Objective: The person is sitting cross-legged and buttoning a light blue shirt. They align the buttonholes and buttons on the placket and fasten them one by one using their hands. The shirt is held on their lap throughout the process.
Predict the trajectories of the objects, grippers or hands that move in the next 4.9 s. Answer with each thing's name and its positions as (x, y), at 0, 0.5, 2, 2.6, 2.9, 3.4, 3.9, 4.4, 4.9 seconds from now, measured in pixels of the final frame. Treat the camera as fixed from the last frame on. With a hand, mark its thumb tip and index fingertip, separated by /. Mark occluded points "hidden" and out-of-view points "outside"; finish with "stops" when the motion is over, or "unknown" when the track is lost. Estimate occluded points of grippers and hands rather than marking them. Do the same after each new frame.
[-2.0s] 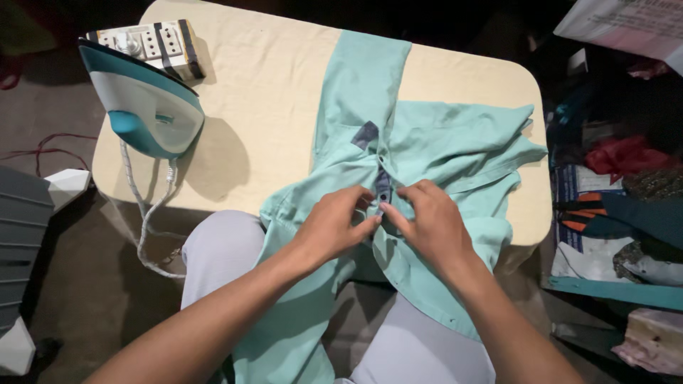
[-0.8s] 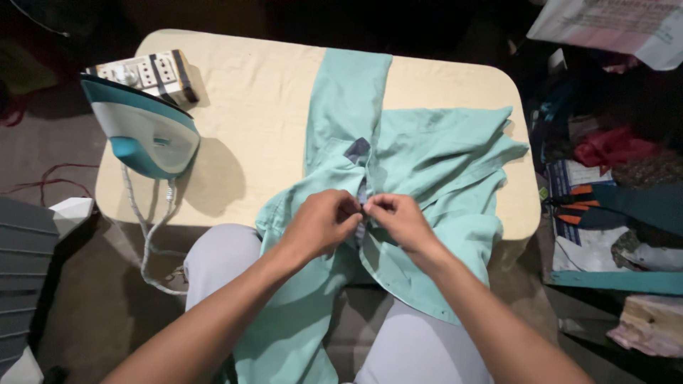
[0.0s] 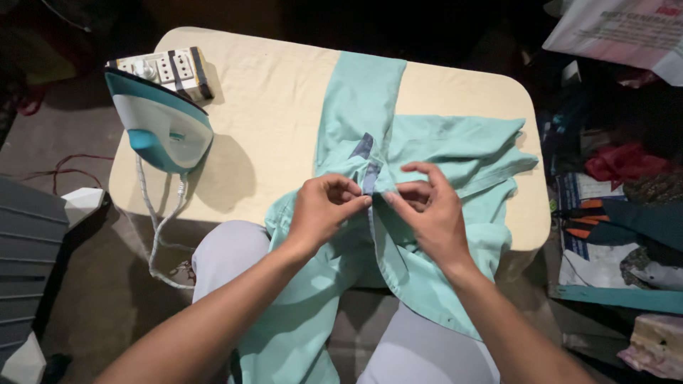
light turquoise button-up shirt: (380, 183) (378, 180) (376, 178) (377, 180) (375, 181) (371, 182) (366, 181) (367, 182) (376, 182)
left hand: (366, 200)/(357, 194) (368, 200)/(368, 194) (369, 198)/(371, 193) (368, 205)/(368, 199) (369, 202)/(374, 199) (366, 199)/(368, 198) (361, 198)/(362, 197) (361, 198)/(353, 189) (372, 198)/(368, 186)
right hand: (391, 197)/(402, 173) (386, 202)/(382, 191) (383, 202)/(391, 195) (379, 208)/(388, 189) (378, 208)/(386, 192) (370, 206)/(388, 192) (369, 208)/(387, 194) (366, 208)/(385, 194) (386, 200)/(393, 194)

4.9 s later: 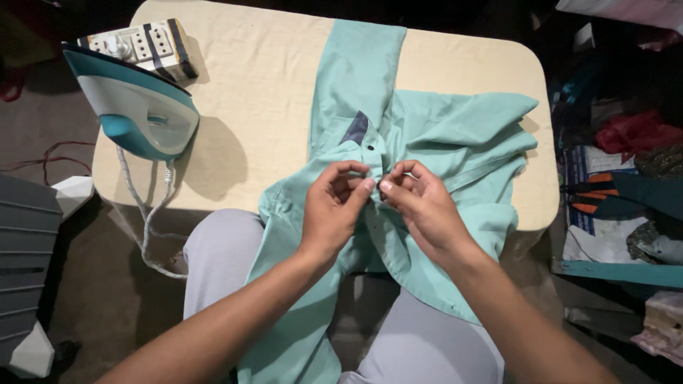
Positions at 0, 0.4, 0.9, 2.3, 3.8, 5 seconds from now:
left hand: (371, 184)/(366, 171) (361, 175)/(355, 166) (386, 209)/(376, 198) (376, 193)/(368, 183) (374, 194)/(373, 191) (376, 197)/(377, 191)
right hand: (387, 185)/(394, 178) (378, 204)/(386, 183) (402, 176)/(403, 171) (394, 190)/(394, 167) (384, 195)/(382, 172) (381, 195)/(384, 176)

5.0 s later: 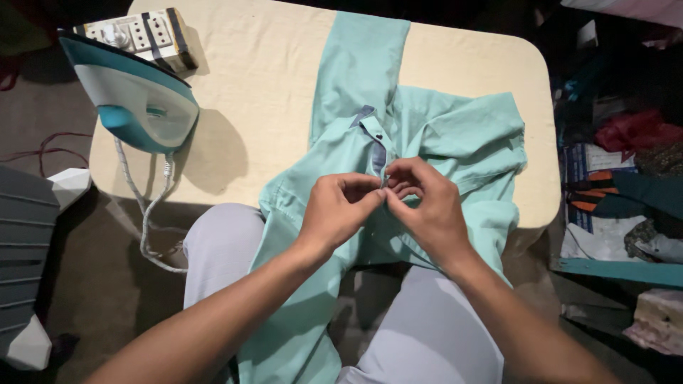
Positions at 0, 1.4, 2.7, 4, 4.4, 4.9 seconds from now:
light turquoise button-up shirt: (382, 165) (386, 176) (373, 189) (380, 196) (378, 205) (384, 209)
left hand: (380, 192)/(382, 187) (386, 203)/(381, 192) (356, 159)/(341, 140) (381, 188)/(372, 148) (373, 184)/(370, 148) (391, 188)/(389, 174)
right hand: (385, 190)/(389, 171) (390, 199)/(392, 198) (393, 205)/(392, 193) (411, 178)/(403, 174) (387, 199)/(392, 184) (392, 188)/(391, 182)

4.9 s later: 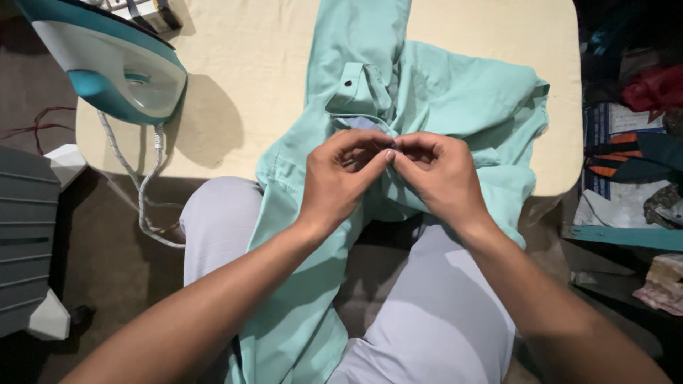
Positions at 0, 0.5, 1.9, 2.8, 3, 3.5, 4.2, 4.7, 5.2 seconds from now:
light turquoise button-up shirt: (384, 176) (383, 165) (384, 169) (385, 171) (380, 177) (380, 178) (385, 178) (385, 175) (371, 162)
left hand: (391, 152)/(388, 137) (375, 149)/(369, 139) (382, 151)/(381, 145) (382, 149)/(383, 146) (370, 166)/(390, 127) (382, 168)/(380, 153) (387, 159)/(392, 142) (383, 159)/(382, 147) (345, 111)/(346, 97)
right hand: (392, 154)/(392, 148) (394, 153)/(400, 121) (394, 154)/(400, 123) (388, 160)/(398, 135) (386, 169)/(394, 142) (389, 165)/(409, 149) (397, 158)/(402, 152) (396, 156)/(402, 149) (416, 160)/(422, 128)

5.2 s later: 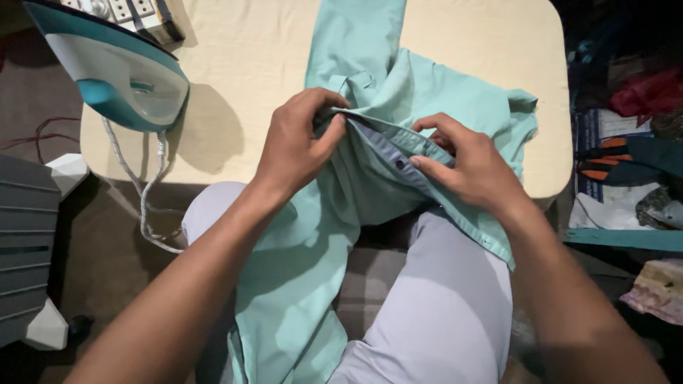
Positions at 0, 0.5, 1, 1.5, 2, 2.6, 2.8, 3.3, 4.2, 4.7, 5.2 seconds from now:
light turquoise button-up shirt: (368, 165) (387, 149) (392, 164) (384, 180) (386, 178) (383, 180) (380, 183) (383, 181) (381, 185) (382, 191) (381, 194)
left hand: (342, 116)/(343, 102) (379, 193)/(401, 171) (377, 189)/(381, 170) (384, 171)/(379, 155) (378, 169)/(376, 160) (382, 160)/(380, 145) (376, 163)/(390, 162) (384, 167)/(379, 140) (388, 169)/(380, 156) (383, 181)/(378, 171) (378, 184)/(372, 178)
right hand: (413, 163)/(418, 132) (415, 154)/(414, 146) (411, 155)/(416, 146) (404, 163)/(404, 155) (401, 162)/(409, 143) (396, 169)/(400, 151) (402, 171)/(402, 164) (418, 153)/(416, 121) (405, 160)/(403, 150) (403, 170)/(396, 166) (396, 179)/(390, 172)

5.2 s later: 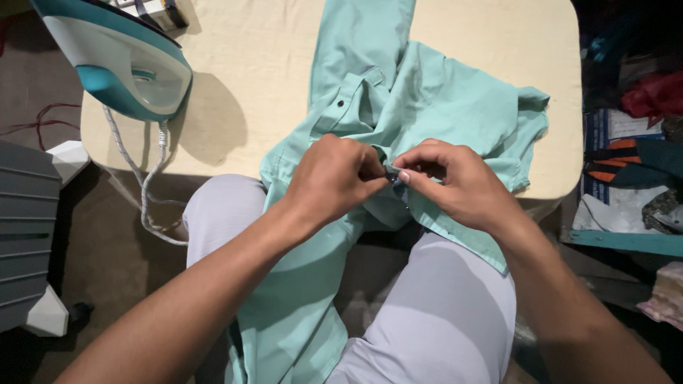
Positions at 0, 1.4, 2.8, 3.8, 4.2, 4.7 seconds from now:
light turquoise button-up shirt: (386, 192) (385, 188) (379, 169) (387, 174) stops
left hand: (384, 182)/(377, 175) (386, 176)/(385, 164) (369, 131)/(370, 114) (386, 153)/(368, 139) (388, 156)/(382, 133) (389, 161)/(391, 146)
right hand: (402, 177)/(396, 170) (399, 178)/(400, 161) (421, 156)/(427, 141) (409, 151)/(409, 132) (412, 156)/(410, 142) (417, 157)/(411, 141)

